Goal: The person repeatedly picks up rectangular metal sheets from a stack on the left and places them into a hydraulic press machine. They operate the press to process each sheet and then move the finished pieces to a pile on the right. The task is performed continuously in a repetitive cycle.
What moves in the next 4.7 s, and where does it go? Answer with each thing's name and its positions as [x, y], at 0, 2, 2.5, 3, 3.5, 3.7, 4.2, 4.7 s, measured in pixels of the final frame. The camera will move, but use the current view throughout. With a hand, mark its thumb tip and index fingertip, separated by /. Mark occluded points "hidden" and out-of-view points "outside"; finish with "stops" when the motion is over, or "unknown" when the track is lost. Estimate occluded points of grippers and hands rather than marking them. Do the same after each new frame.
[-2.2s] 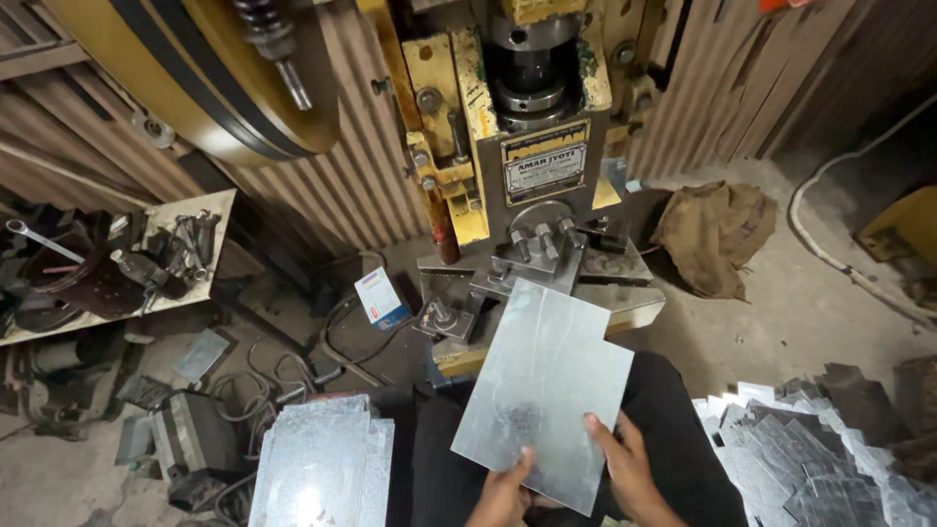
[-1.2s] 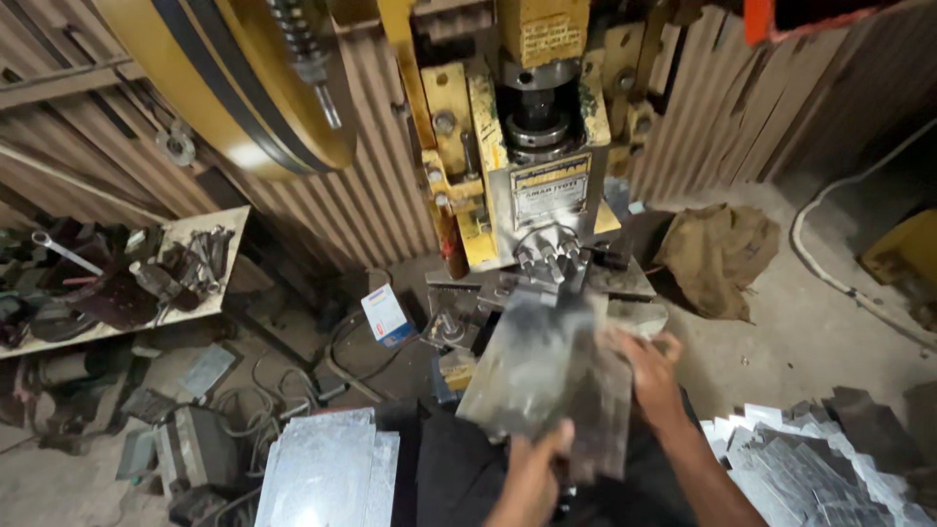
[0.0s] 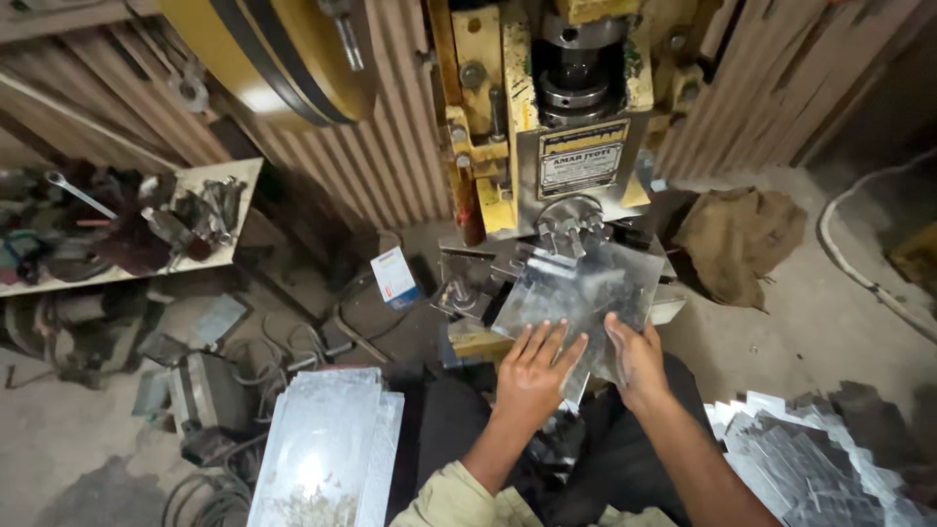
galvanized metal sheet: [316, 457] [298, 480] [332, 425] [574, 393] [574, 327] [575, 327] [562, 387] [561, 331]
left hand: [563, 365]/[585, 335] [283, 470]/[235, 481] [334, 422]/[315, 438] [521, 360]/[507, 337] [568, 413]/[582, 358] [565, 376]/[582, 344] [526, 435]/[525, 407] [555, 378]/[534, 349]

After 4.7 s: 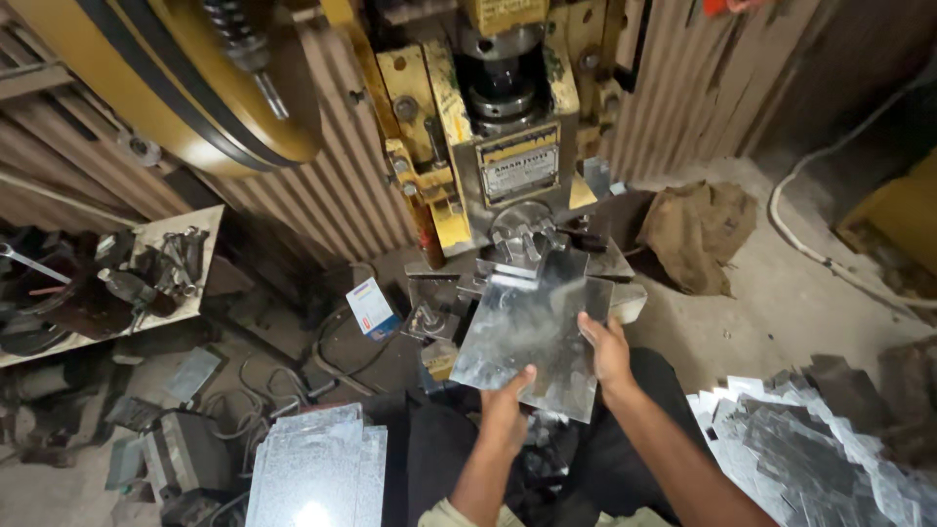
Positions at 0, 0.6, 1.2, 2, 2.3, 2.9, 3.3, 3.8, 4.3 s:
galvanized metal sheet: [533, 331] [537, 348] [544, 325] [564, 360] [518, 372] [538, 327] [538, 321] [578, 332] hidden
left hand: [533, 377]/[512, 350] [537, 389]/[522, 358] [575, 470]/[567, 395] [527, 429]/[541, 402] [507, 437]/[508, 420] [532, 363]/[523, 347] [533, 354]/[526, 346] [403, 396]/[384, 387] [273, 481]/[223, 504]
right hand: [582, 315]/[581, 309] [613, 339]/[600, 315] [582, 325]/[584, 311] [605, 358]/[578, 349] [597, 392]/[587, 382] [583, 321]/[579, 307] [586, 320]/[584, 305] [646, 337]/[640, 326] [741, 415]/[736, 411]

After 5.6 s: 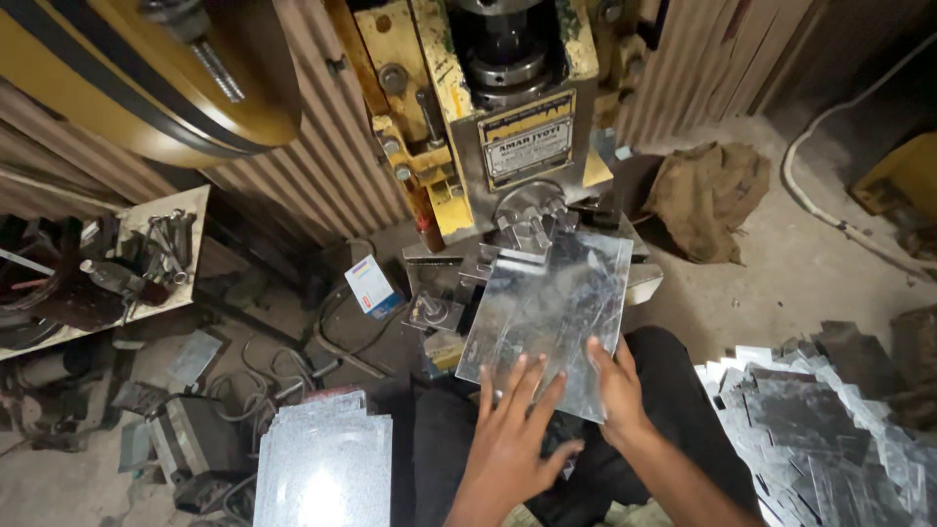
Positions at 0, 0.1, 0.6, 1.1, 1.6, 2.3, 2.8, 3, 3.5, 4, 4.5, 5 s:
galvanized metal sheet: [548, 322] [550, 315] [553, 340] [560, 374] [559, 315] [585, 353] [567, 293] [569, 294] [553, 344] [547, 308] [507, 330] hidden
galvanized metal sheet: [325, 471] [325, 471] [325, 471] [325, 471] [325, 471] [325, 471] [325, 471] [325, 471] [325, 471] [325, 471] [325, 471] [290, 514]
left hand: [567, 435]/[557, 377] [551, 412]/[558, 355] [534, 390]/[547, 354] [562, 440]/[541, 396] [556, 350]/[537, 333] [573, 454]/[593, 390] [546, 355]/[565, 313] [554, 354]/[569, 319] [514, 400]/[518, 381] [538, 344]/[529, 330] [501, 346]/[523, 335] [379, 481]/[371, 461]
right hand: [593, 337]/[586, 321] [593, 334]/[586, 318] [634, 347]/[594, 339] [616, 382]/[612, 364] [643, 302]/[631, 287] [602, 359]/[612, 336] [592, 290]/[591, 276] [595, 290]/[594, 277] [595, 371]/[585, 355] [592, 297]/[587, 281] [593, 300]/[596, 280] [761, 365]/[742, 349]

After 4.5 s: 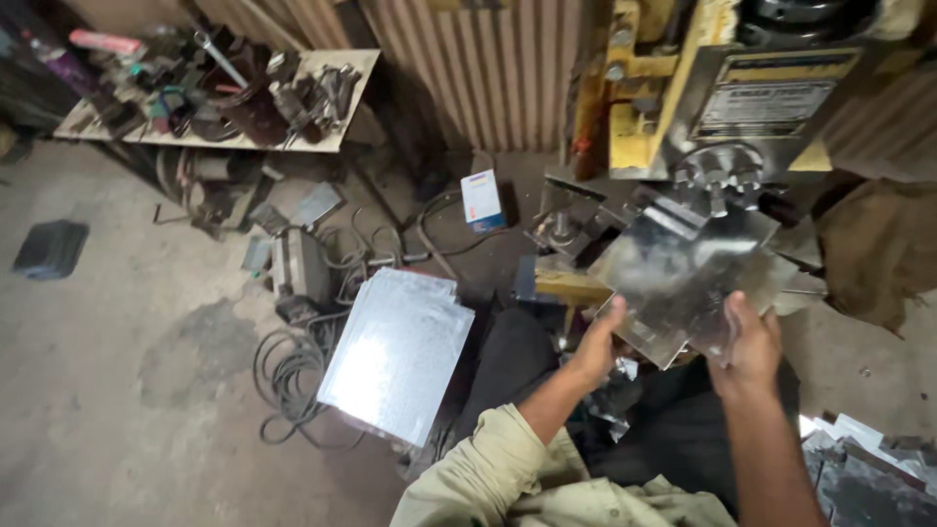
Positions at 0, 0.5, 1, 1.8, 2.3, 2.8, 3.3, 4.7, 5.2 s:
galvanized metal sheet: [395, 360] [392, 364] [374, 358] [703, 369] [742, 277] [731, 282] [690, 333] [713, 311] [744, 271]
left hand: [619, 303]/[639, 303] [444, 377]/[443, 357] [394, 357]/[396, 342] [614, 297]/[614, 276] [668, 361]/[713, 307] [660, 330]/[695, 305] [639, 378]/[627, 347] [685, 415]/[715, 363] [683, 326]/[719, 300]
right hand: [739, 296]/[748, 278] [903, 437]/[883, 413] [849, 411]/[850, 406] [689, 411]/[714, 384] [742, 300]/[741, 282] [772, 311]/[736, 293] [724, 367]/[719, 348] [724, 340]/[734, 324] [738, 287]/[749, 270]

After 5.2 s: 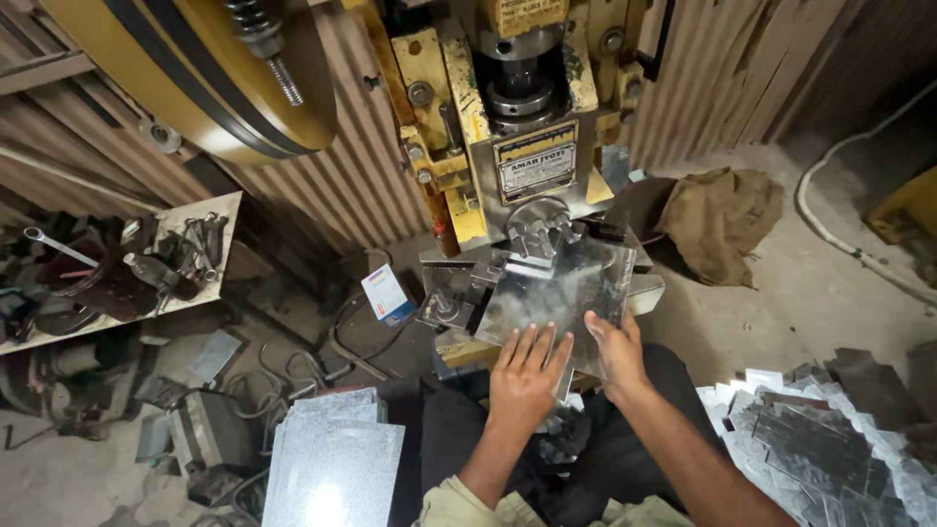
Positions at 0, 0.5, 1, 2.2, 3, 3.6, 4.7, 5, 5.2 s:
galvanized metal sheet: [556, 310] [549, 370] [551, 319] hidden hidden hidden hidden hidden hidden
galvanized metal sheet: [337, 474] [337, 474] [337, 474] [467, 421] [549, 322] [534, 374] [551, 392] [578, 350] [568, 299]
left hand: [553, 365]/[568, 333] [519, 424]/[518, 406] [537, 357]/[532, 343] [417, 421]/[410, 403] [529, 386]/[556, 345] [522, 429]/[518, 414] [537, 489]/[563, 417] [566, 459]/[577, 404] [569, 418]/[567, 349]
right hand: [589, 314]/[593, 297] [589, 402]/[590, 385] [594, 314]/[589, 303] [622, 424]/[615, 399] [591, 329]/[594, 313] [591, 406]/[587, 395] [614, 375]/[622, 351] [602, 364]/[614, 346] [587, 310]/[596, 294]

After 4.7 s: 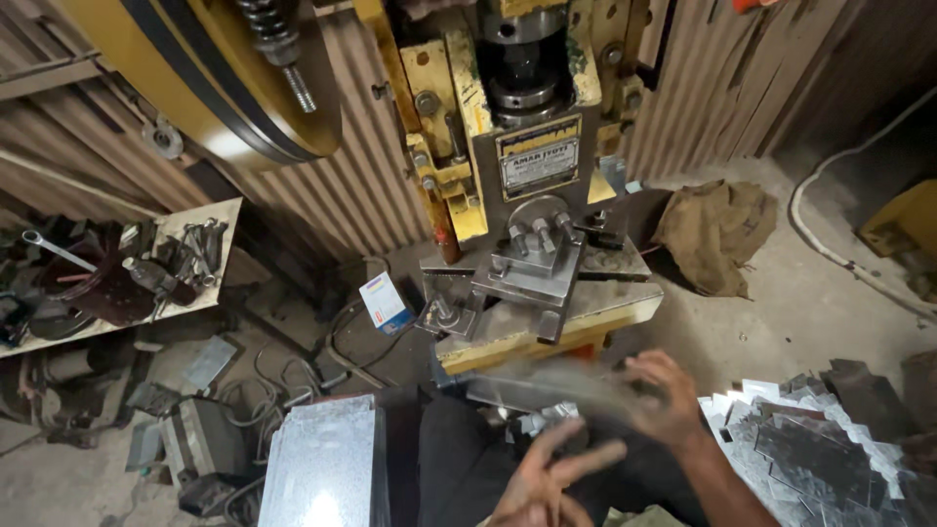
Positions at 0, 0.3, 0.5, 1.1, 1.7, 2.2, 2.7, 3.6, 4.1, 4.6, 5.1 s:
galvanized metal sheet: [556, 392] [577, 351] [563, 299] [561, 315] [567, 345] [544, 322] [664, 333] hidden hidden hidden hidden
galvanized metal sheet: [319, 468] [319, 468] [319, 468] [319, 468] [319, 468] [319, 468] [319, 468] [319, 468] [319, 468] [319, 468] [245, 432]
left hand: [541, 489]/[566, 419] [571, 458]/[581, 405] [573, 420]/[572, 351] [551, 381]/[561, 352] [553, 416]/[543, 388] [534, 361]/[520, 347] [431, 398]/[397, 385] [334, 464]/[285, 476] [372, 461]/[347, 450] [359, 470]/[312, 466] [291, 444]/[248, 464]
right hand: [616, 379]/[625, 355] [605, 368]/[616, 350] [590, 314]/[599, 299] [627, 315]/[599, 314] [620, 368]/[612, 351] [591, 316]/[581, 305] [708, 348]/[701, 338] [678, 384]/[679, 384] [579, 415]/[576, 412] [571, 429]/[566, 426] [528, 445]/[522, 450]

